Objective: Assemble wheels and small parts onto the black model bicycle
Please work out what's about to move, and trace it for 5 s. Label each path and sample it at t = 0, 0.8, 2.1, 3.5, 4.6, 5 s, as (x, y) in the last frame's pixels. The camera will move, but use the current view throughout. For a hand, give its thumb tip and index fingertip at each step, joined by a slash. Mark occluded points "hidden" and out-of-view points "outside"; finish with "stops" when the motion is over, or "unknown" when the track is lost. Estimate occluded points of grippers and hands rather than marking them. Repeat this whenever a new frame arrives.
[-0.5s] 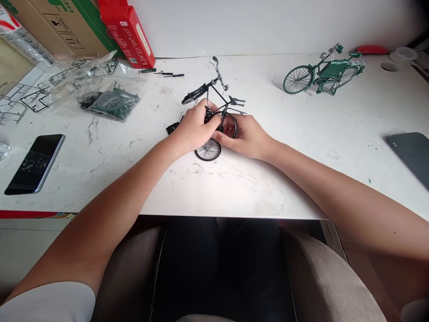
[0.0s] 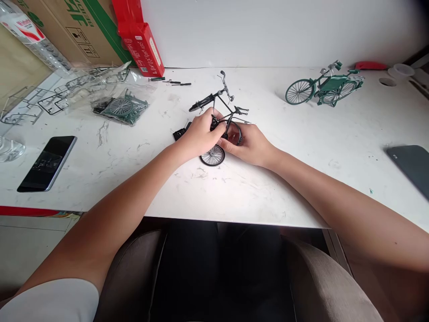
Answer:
black model bicycle: (220, 111) (222, 108) (219, 99) (196, 92) (213, 103) (218, 104)
black spoked model wheel: (212, 155) (212, 155) (212, 155) (212, 152) (233, 146) (240, 143)
left hand: (221, 125)/(223, 121) (224, 121)/(224, 119) (227, 105)/(221, 112) (202, 94)/(202, 101) (219, 103)/(218, 109) (224, 106)/(221, 112)
right hand: (214, 145)/(233, 142) (212, 143)/(231, 141) (224, 123)/(230, 123) (208, 166)/(205, 150) unknown

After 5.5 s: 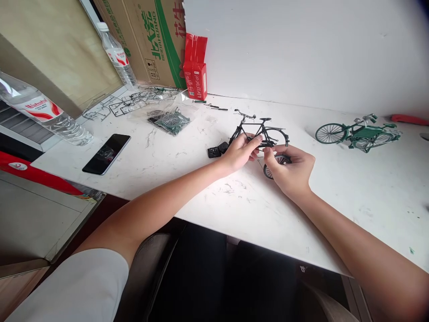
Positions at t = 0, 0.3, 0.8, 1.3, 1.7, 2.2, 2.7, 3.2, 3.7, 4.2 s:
black model bicycle: (258, 133) (263, 131) (254, 128) (250, 127) (254, 127) (255, 126) (255, 125) (259, 124) (258, 128) (258, 129)
black spoked model wheel: (276, 166) (280, 164) (272, 162) (263, 148) (265, 147) (264, 148) (267, 146) (269, 145) (267, 146) (264, 147)
left hand: (264, 133)/(259, 141) (267, 141)/(261, 139) (255, 139)/(256, 137) (252, 138)/(254, 133) (255, 143)/(256, 135) (252, 147)/(255, 133) (252, 149)/(254, 134) (260, 141)/(260, 134) (263, 127)/(258, 136) (260, 124)/(258, 138)
right hand: (264, 148)/(267, 156) (271, 143)/(272, 152) (279, 138)/(265, 150) (262, 149)/(267, 148) (264, 149)/(270, 146) (263, 150)/(270, 150) (266, 147)/(273, 146) (267, 147)/(277, 146) (266, 146)/(275, 149) (265, 147)/(276, 157)

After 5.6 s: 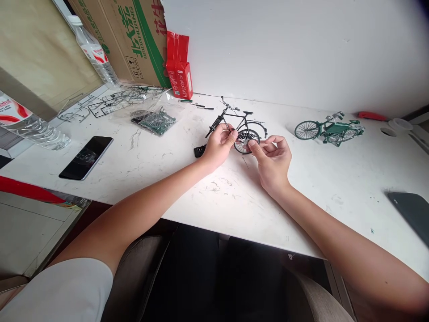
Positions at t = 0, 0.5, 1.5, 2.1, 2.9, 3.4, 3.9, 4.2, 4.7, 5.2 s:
black model bicycle: (235, 124) (235, 123) (242, 128) (239, 127) (239, 130) (240, 131) (240, 131) (240, 132) (238, 131) (223, 119)
black spoked model wheel: (247, 141) (248, 140) (264, 133) (260, 137) (254, 142) (251, 144) (250, 145) (249, 146) (245, 146) (234, 133)
left hand: (240, 129)/(233, 131) (245, 133)/(233, 129) (251, 130)/(246, 133) (255, 140)/(248, 138) (250, 145)/(247, 141) (247, 142)/(245, 138) (247, 142)/(243, 139) (249, 149)/(244, 135) (249, 151)/(239, 135) (235, 135)/(226, 124)
right hand: (251, 143)/(267, 144) (254, 140)/(262, 141) (258, 138)/(263, 136) (258, 137)/(261, 140) (252, 139)/(254, 136) (250, 141)/(254, 131) (252, 141)/(256, 135) (253, 141)/(257, 137) (251, 141)/(255, 138) (254, 145)/(252, 148)

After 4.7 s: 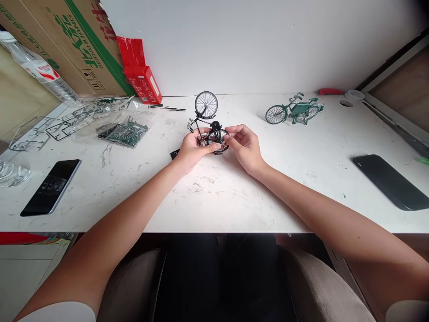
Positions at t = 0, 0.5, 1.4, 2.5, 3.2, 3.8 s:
black model bicycle: (208, 128) (193, 118) (190, 116) (198, 116) (203, 117) (203, 119)
black spoked model wheel: (219, 141) (206, 130) (204, 127) (211, 128) (217, 129) (218, 131)
thin metal axle pin: (223, 155) (223, 155) (224, 157) (214, 151) (212, 144) (216, 142)
left hand: (222, 145)/(211, 131) (207, 133)/(197, 122) (201, 127)/(194, 118) (206, 129)/(201, 118) (207, 133)/(207, 117) (211, 136)/(212, 125)
right hand: (222, 135)/(226, 132) (228, 138)/(227, 142) (228, 150)/(221, 155) (217, 151)/(214, 151) (217, 144)/(214, 144) (220, 140)/(217, 140)

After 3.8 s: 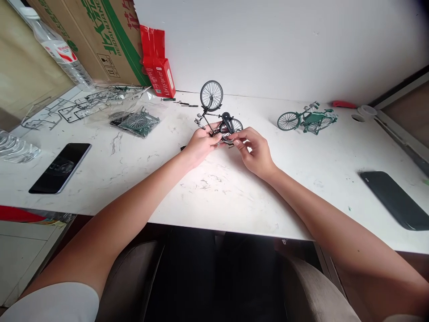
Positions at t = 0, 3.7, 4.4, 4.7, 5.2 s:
black model bicycle: (219, 117) (215, 117) (209, 115) (210, 116) (219, 119)
black spoked model wheel: (232, 131) (228, 128) (222, 124) (224, 126) (230, 131)
thin metal axle pin: (230, 141) (216, 150) (224, 159) (225, 155) (226, 147)
left hand: (224, 135)/(226, 124) (219, 131)/(221, 120) (216, 127)/(215, 118) (217, 128)/(215, 120) (224, 134)/(222, 123)
right hand: (234, 140)/(230, 140) (302, 125)/(235, 134) (231, 154)/(228, 158) (233, 150)/(229, 155) (229, 148)/(231, 151)

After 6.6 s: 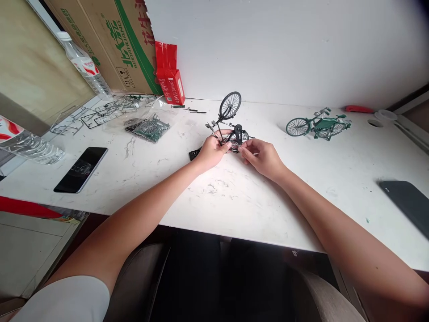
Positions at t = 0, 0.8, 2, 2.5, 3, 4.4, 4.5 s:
black model bicycle: (230, 130) (227, 132) (183, 105) (182, 106) (186, 109) (222, 129) (223, 129)
black spoked model wheel: (239, 140) (236, 144) (199, 113) (197, 114) (201, 117) (233, 141) (233, 141)
thin metal axle pin: (238, 148) (239, 146) (213, 136) (213, 136) hidden (242, 144) (241, 145)
left hand: (234, 144)/(233, 133) (240, 149)/(232, 136) (200, 116)/(192, 108) (199, 116)/(191, 108) (203, 117)/(196, 110) (235, 146)/(227, 132) (235, 146)/(227, 132)
right hand: (237, 148)/(242, 152) (239, 146)/(242, 148) (246, 146)/(240, 143) (219, 133)/(214, 135) (220, 131)/(221, 133) (246, 145)/(243, 144) (245, 146)/(241, 145)

